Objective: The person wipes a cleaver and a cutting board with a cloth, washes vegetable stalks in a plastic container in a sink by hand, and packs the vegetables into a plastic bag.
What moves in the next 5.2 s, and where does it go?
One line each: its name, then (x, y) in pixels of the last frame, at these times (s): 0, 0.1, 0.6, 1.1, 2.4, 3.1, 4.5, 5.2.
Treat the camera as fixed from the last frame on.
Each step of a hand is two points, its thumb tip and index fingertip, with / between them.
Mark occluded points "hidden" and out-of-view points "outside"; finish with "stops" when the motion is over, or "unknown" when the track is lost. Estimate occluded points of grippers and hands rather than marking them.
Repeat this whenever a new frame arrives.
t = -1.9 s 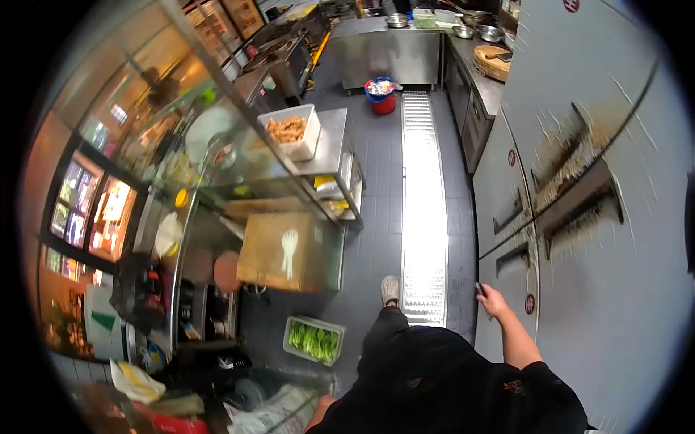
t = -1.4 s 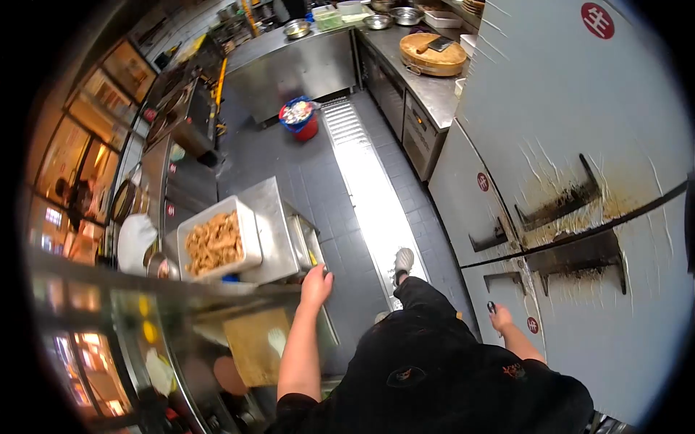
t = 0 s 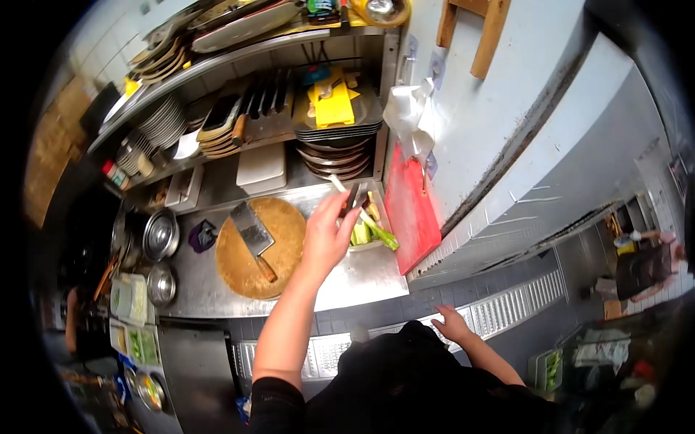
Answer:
metal vegetable peeler: (352, 200) (373, 152) (424, 96) hidden (394, 106) stops
cleaver with wooden handle: (253, 233) (253, 233) (253, 233) (253, 233) (236, 235) (226, 236) hidden (229, 252)
purple and gray cloth: (202, 235) (202, 235) (202, 235) (202, 235) (202, 235) (202, 235) (183, 210) (276, 230)
clear plastic container of vegetables: (367, 219) (367, 219) (367, 219) (367, 219) (305, 209) (260, 166) stops
left hand: (358, 212)/(352, 193) (376, 172)/(371, 153) (420, 113)/(412, 100) (293, 290)/(283, 277) (244, 280)/(229, 264) (219, 286)/(205, 276) (193, 232)/(181, 213) (228, 297)/(225, 287)
right hand: (432, 322)/(436, 306) (439, 334)/(446, 321) (449, 370)/(456, 364) (402, 312)/(401, 311) (323, 232)/(323, 231) (266, 173)/(267, 175) (243, 210)/(243, 207) (283, 252)/(276, 227)

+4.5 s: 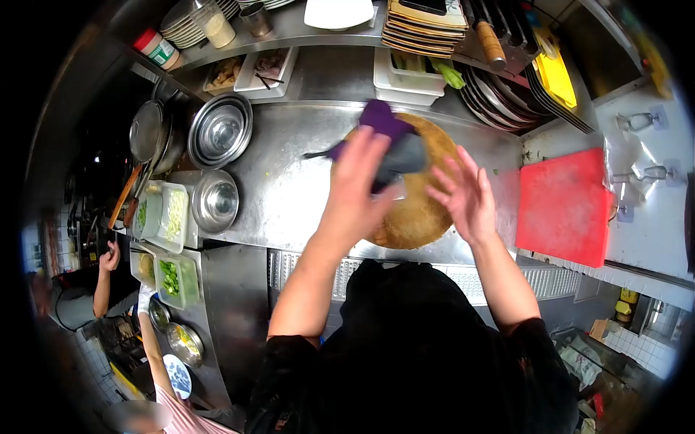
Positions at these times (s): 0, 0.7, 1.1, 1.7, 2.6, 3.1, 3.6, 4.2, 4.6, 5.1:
cleaver with wooden handle: hidden (374, 189) (368, 197) (366, 200) (393, 180) (378, 204) (366, 198) (353, 220) (340, 230) (357, 218)
purple and gray cloth: (382, 141) (451, 180) (424, 182) (376, 140) (363, 209) (429, 133) (500, 195) (509, 206) (506, 211) (506, 211)
left hand: (382, 179)/(367, 141) (360, 251)/(357, 235) (357, 260)/(352, 243) (355, 258)/(351, 241) (366, 259)/(367, 241) (360, 272)/(356, 243) (359, 245)/(357, 248) (353, 263)/(352, 266) (351, 270)/(350, 273) (357, 268)/(352, 270)
right hand: (480, 172)/(457, 154) (447, 206)/(450, 174) (428, 191)/(427, 173) (383, 162)/(375, 144) (380, 221)/(364, 209) (446, 138)/(445, 121) (512, 194)/(515, 183) (498, 211)/(507, 197) (383, 268)/(373, 258) (330, 267)/(344, 260)

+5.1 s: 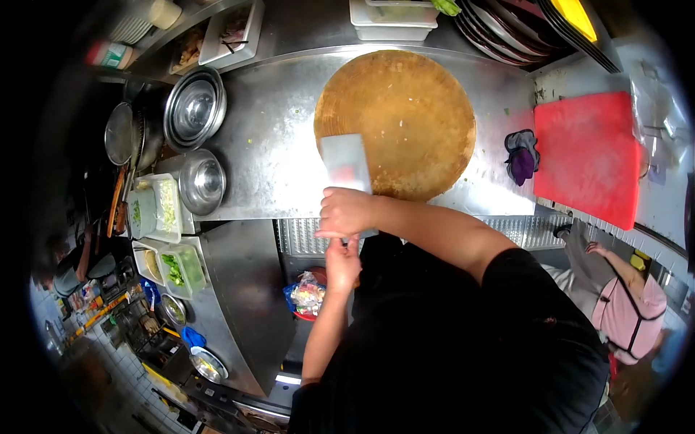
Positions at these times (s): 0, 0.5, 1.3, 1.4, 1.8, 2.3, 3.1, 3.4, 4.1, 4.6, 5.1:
cleaver with wooden handle: (347, 177) (345, 166) (346, 164) (340, 159) (329, 146) (331, 131) (349, 112) (396, 134) (349, 84) (372, 99) (390, 125)
left hand: (356, 233)/(352, 235) (353, 230)/(349, 232) (346, 227)/(339, 224) (342, 222)/(336, 218) (333, 209)/(327, 201) (332, 197)/(327, 191) (332, 174)/(327, 167) (346, 181)/(344, 173) (320, 140)/(317, 144) (344, 135)/(334, 138) (353, 143)/(342, 141)
right hand: (324, 237)/(340, 226) (319, 233)/(329, 223) (313, 223)/(325, 215) (308, 219)/(320, 213) (290, 205)/(304, 198) (291, 184)/(303, 180) (297, 155)/(311, 153) (323, 155)/(334, 156) (311, 120)/(315, 108) (498, 262)/(499, 262) (475, 277)/(466, 274)

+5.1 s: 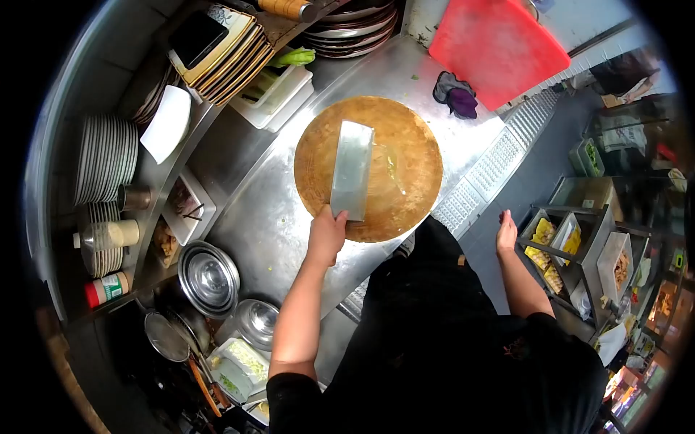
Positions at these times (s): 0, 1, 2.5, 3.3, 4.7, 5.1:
cleaver with wooden handle: (351, 174) (319, 205) (363, 232) (376, 223) (439, 147) (433, 141)
round wooden cutting board: (368, 168) (374, 169) (342, 175) stops
left hand: (339, 209)/(331, 214) (327, 245)/(322, 257) (394, 259)/(391, 265) (410, 247)/(410, 252) (459, 180)/(455, 183) (458, 182)/(455, 185)
right hand: (508, 211)/(501, 215) (453, 164)/(447, 157) (492, 134)/(483, 135) (500, 128)/(492, 131) (531, 137)/(523, 140) (528, 141)/(521, 146)

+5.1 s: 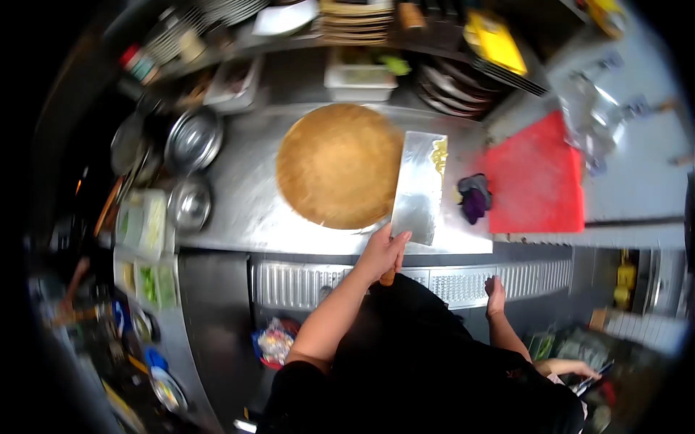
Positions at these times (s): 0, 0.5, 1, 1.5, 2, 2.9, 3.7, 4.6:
cleaver with wooden handle: (419, 191) (237, 296) (261, 374) (258, 366) (233, 281) (336, 219) (313, 233) (306, 186)
purple and gray cloth: (474, 197) (474, 197) (474, 197) (474, 197) (471, 193) (381, 192) (369, 133) (485, 152)
left hand: (409, 234)/(406, 236) (264, 328)/(265, 324) (280, 382)/(281, 383) (272, 379)/(271, 379) (255, 312)/(256, 312) (334, 258)/(331, 256) (320, 275)/(316, 272) (314, 227)/(311, 232)
right hand: (497, 277)/(490, 277) (422, 276)/(428, 281) (395, 286)/(406, 283) (414, 264)/(418, 257) (467, 207)/(474, 185) (395, 196)/(388, 178) (377, 146)/(369, 134) (498, 151)/(497, 140)

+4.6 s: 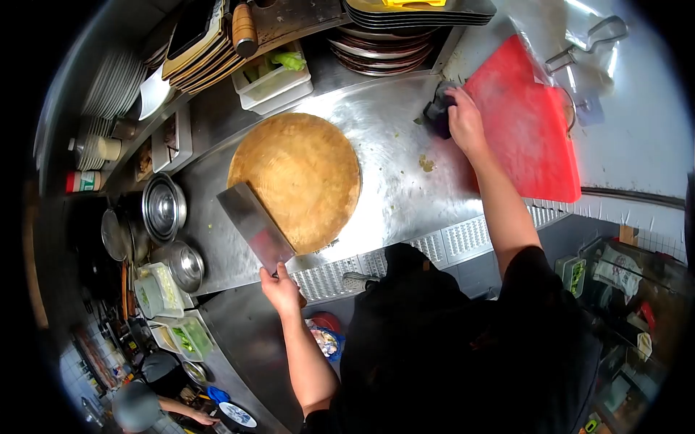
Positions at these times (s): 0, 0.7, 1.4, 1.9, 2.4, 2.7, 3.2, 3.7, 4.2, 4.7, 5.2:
cleaver with wooden handle: (257, 228) (262, 228) (263, 230) (264, 229) (264, 233) (265, 235) (267, 236) (264, 236) (260, 238) (274, 196) (280, 193)
purple and gray cloth: (441, 110) (369, 113) (409, 133) (406, 125) (417, 169) (401, 196) (371, 225) (454, 205) (353, 250) stops
left hand: (280, 263)/(279, 269) (284, 263)/(283, 268) (285, 264)/(285, 270) (283, 264)/(284, 272) (282, 264)/(281, 274) (282, 263)/(279, 275) (282, 264)/(280, 273) (279, 266)/(275, 276) (273, 267)/(269, 276) (288, 233)/(277, 225) (248, 221)/(256, 214)
right hand: (453, 107)/(448, 93) (369, 115)/(356, 110) (406, 144)/(402, 139) (406, 138)/(401, 108) (407, 174)/(435, 158) (391, 209)/(401, 183) (353, 246)/(355, 224) (448, 217)/(451, 200) (344, 268)/(336, 253) stops

